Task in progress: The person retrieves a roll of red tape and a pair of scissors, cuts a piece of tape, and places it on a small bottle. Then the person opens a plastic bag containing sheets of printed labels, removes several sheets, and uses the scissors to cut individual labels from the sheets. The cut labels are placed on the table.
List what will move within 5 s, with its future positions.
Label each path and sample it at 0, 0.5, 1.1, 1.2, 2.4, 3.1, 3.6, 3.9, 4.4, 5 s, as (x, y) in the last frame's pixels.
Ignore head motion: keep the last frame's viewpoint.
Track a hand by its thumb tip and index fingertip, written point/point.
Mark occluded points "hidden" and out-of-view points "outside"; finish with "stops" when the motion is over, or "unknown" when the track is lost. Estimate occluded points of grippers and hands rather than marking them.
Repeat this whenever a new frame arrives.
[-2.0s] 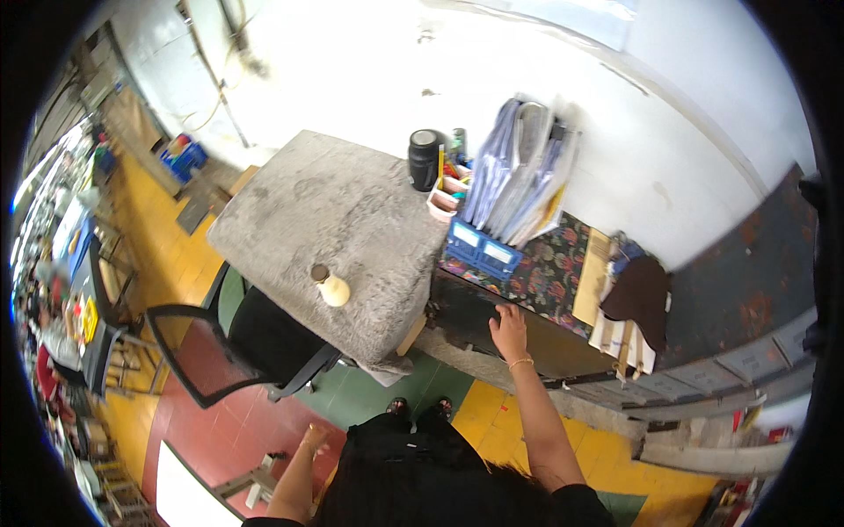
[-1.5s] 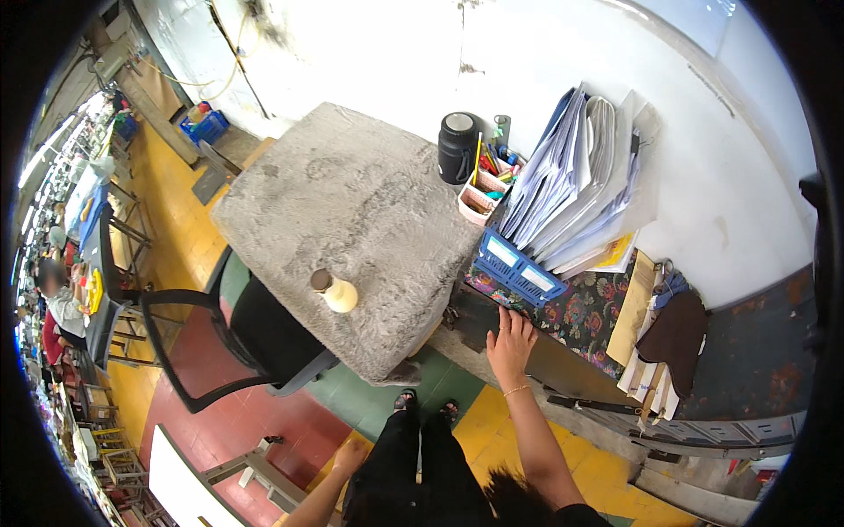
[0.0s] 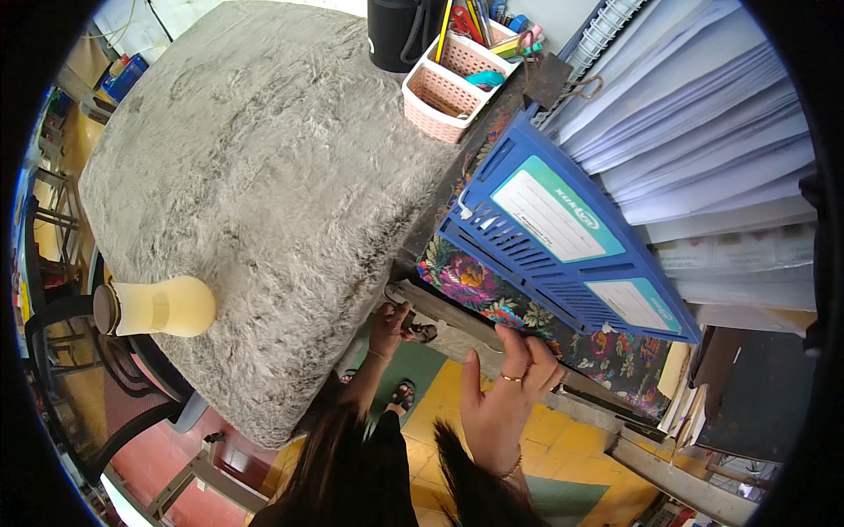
padlock with keys: (411, 328) (400, 312) (400, 310) (405, 313) hidden hidden hidden hidden hidden hidden
dark metal cabinet door: (508, 353) (507, 341) (508, 344) (510, 344) (529, 377) (553, 423) (540, 441) (547, 445) (533, 442) (531, 441)
left hand: (404, 303)/(403, 314) (379, 302)/(386, 298) (395, 303)/(388, 292) (390, 300)/(384, 291) (395, 419)/(383, 431) (349, 444)/(326, 379) (297, 435)/(302, 407) (279, 411)/(273, 393) (268, 400)/(249, 386) (259, 391)/(249, 377)
right hand: (475, 356)/(500, 327) (474, 357)/(502, 329) (483, 358)/(505, 333) (491, 355)/(511, 331) (477, 370)/(489, 341) (440, 437)/(434, 411) (426, 463)/(417, 455) (421, 475)/(417, 463) (402, 481)/(432, 462) (398, 484)/(435, 463)

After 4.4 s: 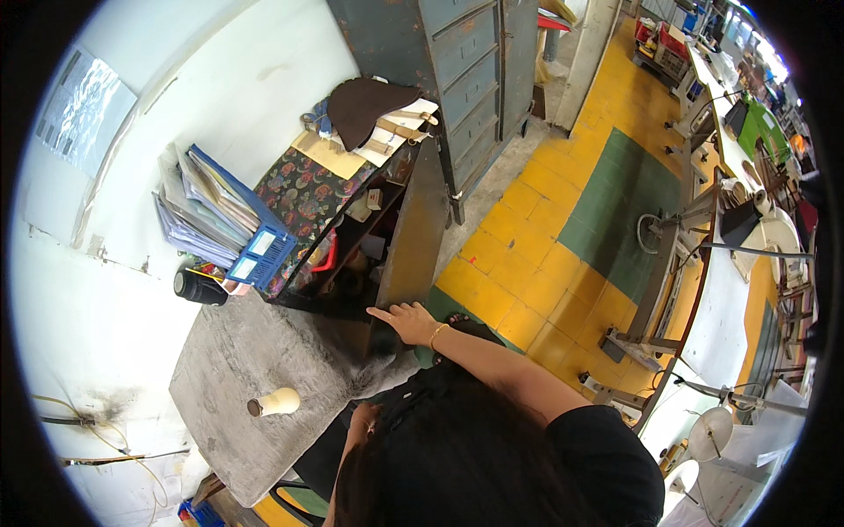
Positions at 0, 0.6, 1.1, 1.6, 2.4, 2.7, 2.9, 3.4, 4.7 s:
roll of red tape: hidden hidden hidden hidden hidden hidden hidden (380, 298) (265, 333)
dark metal cabinet door: (414, 240) (416, 241) (415, 239) (410, 235) (346, 305) stops
left hand: (382, 404)/(376, 415) (382, 412)/(377, 417) (387, 414)/(383, 417) (391, 401)/(387, 396) (391, 351)/(393, 347) (392, 355)/(393, 356) (398, 358)/(398, 361) (396, 355)/(399, 356) (313, 360)/(295, 359)
right hand: (399, 326)/(370, 307) (408, 329)/(373, 305) (402, 318)/(374, 309) (386, 300)/(394, 297) (377, 279)/(373, 274) (379, 279)/(376, 273) (380, 280)/(377, 273) (377, 302)/(378, 300) (262, 328)/(263, 328)

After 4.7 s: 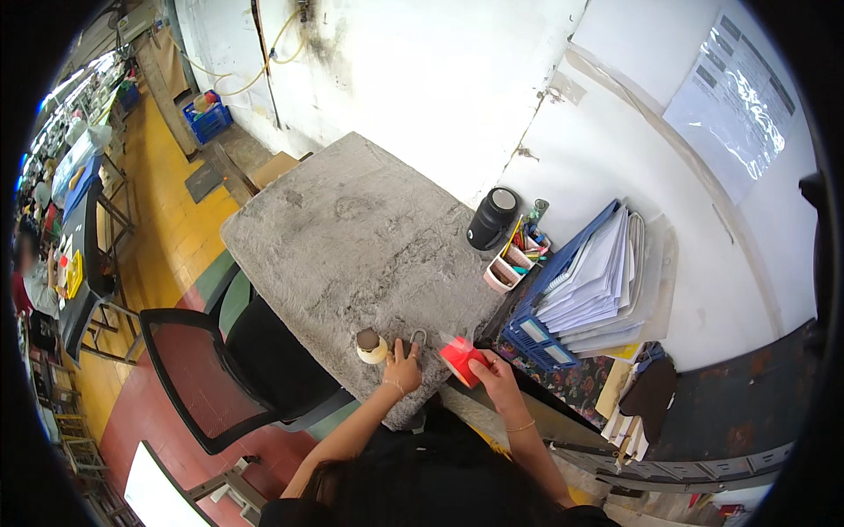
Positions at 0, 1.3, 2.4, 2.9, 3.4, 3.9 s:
roll of red tape: (463, 361) (437, 343) (436, 376) (440, 376) (448, 383) (417, 398)
clear plastic scrap: (456, 337) (291, 331) (332, 295) stops
left hand: (417, 369)/(415, 344) (285, 339)/(271, 332) (430, 370)/(425, 385) (447, 392)/(441, 382) (463, 418)/(457, 391) (444, 415)/(413, 404)
right hand: (470, 362)/(467, 354) (437, 349)/(438, 338) (451, 359)/(443, 341) (448, 362)/(447, 359) (451, 345)/(453, 350) (459, 317)/(463, 321)

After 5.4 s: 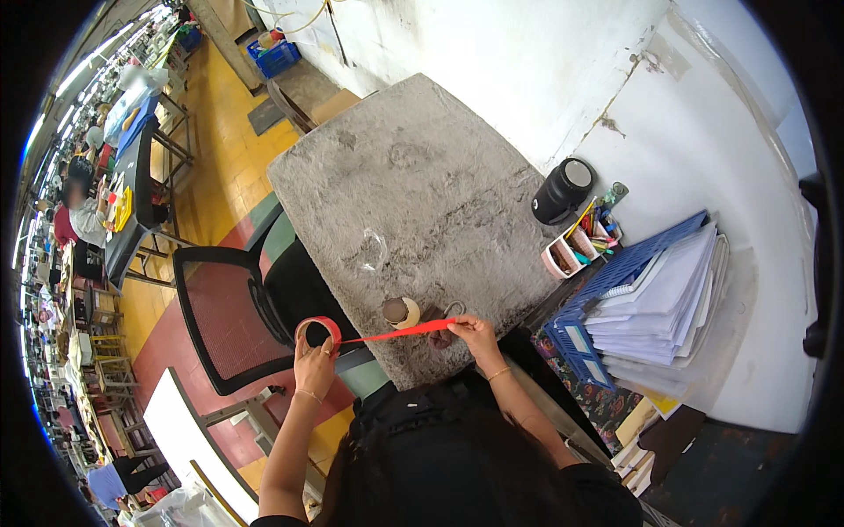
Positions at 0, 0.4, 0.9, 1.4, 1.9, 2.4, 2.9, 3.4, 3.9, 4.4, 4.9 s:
small bottle with brown cap: (400, 312) (400, 312) (400, 312) (400, 312) (400, 312) (400, 312) (400, 312) (400, 312) (402, 327) (401, 323) (418, 327)
roll of red tape: (318, 337) (318, 342) (314, 318) (318, 331) (313, 311) (352, 268) (360, 277) (365, 281) (369, 286) (375, 276) (427, 266)
left hand: (336, 353)/(330, 341) (336, 359)/(330, 345) (333, 333)/(326, 320) (337, 343)/(330, 331) (333, 323)/(326, 311) (366, 285)/(364, 270) (370, 293)/(369, 276) (376, 294)/(372, 279) (377, 297)/(375, 281) (386, 289)/(385, 274) (427, 289)/(435, 283)
right hand: (451, 325)/(449, 321) (446, 315)/(444, 310) (439, 296)/(436, 293) (425, 292)/(422, 288) (413, 303)/(407, 301) (404, 313)/(400, 313) (398, 324)/(396, 316) (426, 319)/(427, 319) (420, 346)/(405, 315) (403, 347)/(411, 315) (420, 342)/(433, 312)

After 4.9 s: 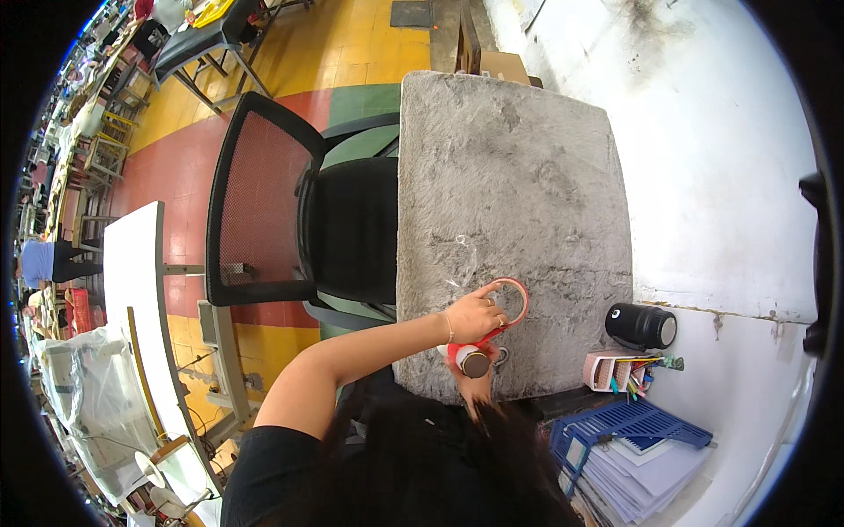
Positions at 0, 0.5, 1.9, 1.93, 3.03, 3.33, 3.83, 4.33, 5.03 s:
small bottle with brown cap: (467, 358) (461, 355) (469, 326) stops
roll of red tape: (505, 302) (472, 289) (461, 292) (461, 290) (468, 262) (473, 247) stops
small red scissors: hidden hidden (634, 371) (636, 372) (502, 304) (489, 314) (500, 312) (493, 299) (532, 296)
left hand: (491, 322)/(500, 320) (460, 313)/(471, 308) (467, 311)/(468, 299) (466, 312)/(467, 300) (454, 289)/(477, 280) (464, 287)/(477, 284) (478, 286)/(476, 285) stops
right hand: (446, 358)/(476, 340) (442, 354)/(454, 328) (631, 366)/(637, 367) (635, 367)/(640, 370) (489, 310)/(498, 295) (483, 327)/(484, 308) (490, 318)/(490, 306) (483, 310)/(487, 299) (461, 331)/(475, 303)

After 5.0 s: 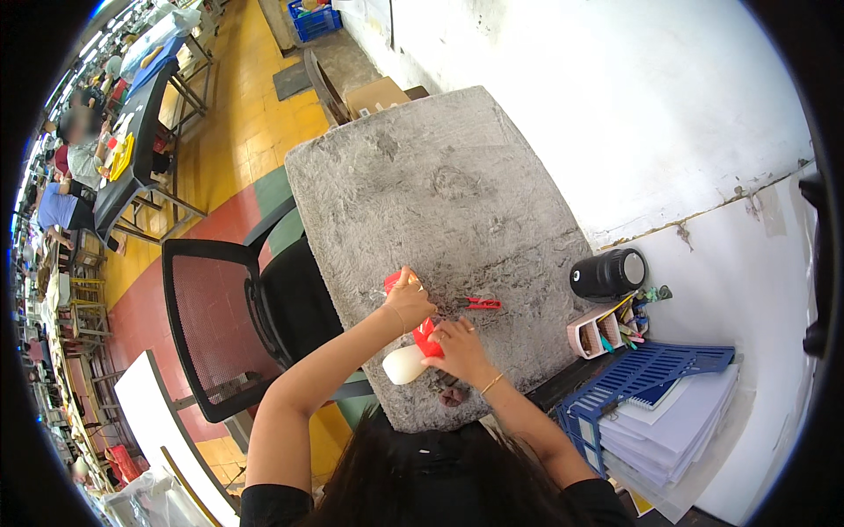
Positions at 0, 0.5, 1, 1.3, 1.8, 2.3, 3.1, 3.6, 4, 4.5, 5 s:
roll of red tape: (401, 285) (407, 280) (325, 340) (319, 379) (328, 381) (332, 362) (404, 392) (442, 436) (479, 491) (478, 521) outside
small red scissors: (481, 303) (481, 303) (481, 303) (468, 302) (483, 312) (599, 331) (613, 340) (613, 340) (613, 340) hidden hidden
left hand: (422, 313)/(424, 313) (411, 277)/(412, 276) (314, 330)/(317, 319) (313, 374)/(311, 362) (319, 377)/(317, 366) (323, 355)/(322, 344) (399, 382)/(401, 371) (440, 438)/(438, 399) (472, 488)/(475, 461) (478, 523)/(486, 505) (488, 526)/(498, 505)
right hand: (429, 363)/(431, 333) (436, 369)/(430, 348) (433, 367)/(424, 343) (467, 316)/(466, 294) (501, 312)/(500, 315) (613, 337)/(608, 335) (439, 391)/(451, 373) (466, 429)/(473, 425) (501, 490)/(509, 479) (501, 515)/(505, 511) outside/(490, 522)

